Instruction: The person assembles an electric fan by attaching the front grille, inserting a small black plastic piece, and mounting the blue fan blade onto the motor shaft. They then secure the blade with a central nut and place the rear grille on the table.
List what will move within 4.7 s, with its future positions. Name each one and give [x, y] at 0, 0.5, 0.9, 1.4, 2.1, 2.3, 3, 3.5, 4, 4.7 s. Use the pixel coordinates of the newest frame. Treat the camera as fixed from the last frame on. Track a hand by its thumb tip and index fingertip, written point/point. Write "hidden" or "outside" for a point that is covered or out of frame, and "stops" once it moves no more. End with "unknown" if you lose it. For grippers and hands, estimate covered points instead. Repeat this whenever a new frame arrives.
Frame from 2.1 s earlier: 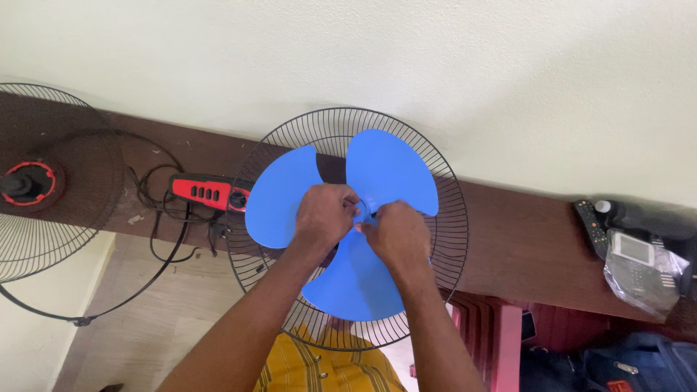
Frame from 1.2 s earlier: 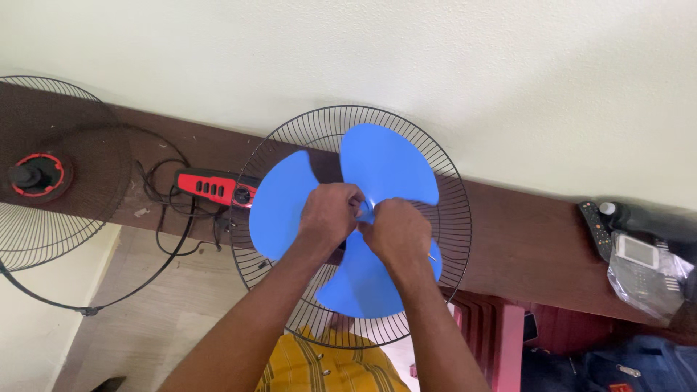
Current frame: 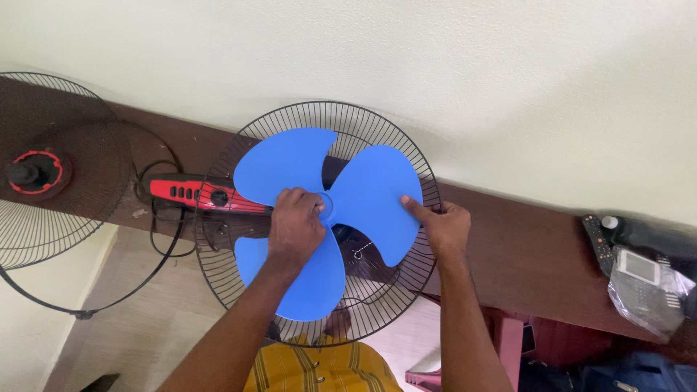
red and black fan body with wire grille: [246, 204] [238, 214] [190, 213] stops
right hand: [406, 201]/[417, 214] [406, 205]/[439, 202] [328, 220]/[334, 193] [327, 226]/[349, 208] [336, 235]/[334, 192] [341, 221]/[348, 211] [338, 221]/[351, 190] [324, 246]/[336, 243] [331, 218]/[345, 198] [335, 220]/[347, 191]

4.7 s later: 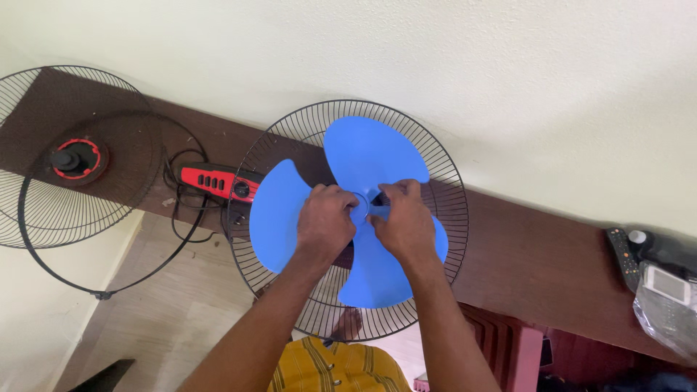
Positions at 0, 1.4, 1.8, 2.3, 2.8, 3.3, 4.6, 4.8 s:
blue three-bladed fan blade: [357, 208] [352, 207] [353, 208] [351, 209] [353, 210] [350, 212] [296, 173] [296, 173]
left hand: [346, 210]/[354, 205] [350, 209]/[351, 201] [352, 208]/[352, 202] [349, 207]/[350, 203] [345, 208]/[347, 203] [339, 210]/[347, 197] [256, 182]/[250, 168] [237, 190]/[229, 178]
right hand: [370, 217]/[382, 189] [373, 216]/[393, 229] [366, 212]/[370, 202] [361, 214]/[369, 201] [354, 206]/[357, 189] [353, 206]/[351, 189] [291, 168]/[297, 158] [280, 175]/[290, 159]

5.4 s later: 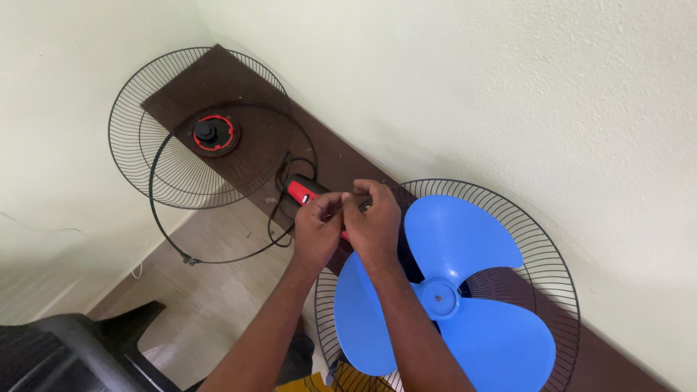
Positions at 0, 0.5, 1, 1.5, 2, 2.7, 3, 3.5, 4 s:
black plastic blade nut: [205, 131] [205, 131] [205, 131] [205, 131] [205, 131] [220, 95] [243, 124] [298, 153] [396, 214]
left hand: [346, 203]/[350, 197] [278, 187]/[281, 180] [220, 171]/[222, 165] [200, 139]/[198, 129] [194, 112]/[168, 79] [196, 98]/[174, 81] [215, 117]/[194, 98] [268, 142]/[258, 120] [378, 207]/[381, 184]
right hand: [348, 195]/[358, 184] [287, 182]/[296, 175] [233, 165]/[239, 163] [204, 133]/[208, 134] [197, 103]/[203, 71] [196, 85]/[203, 85] [214, 103]/[224, 100] [277, 132]/[280, 128] [387, 195]/[391, 195]

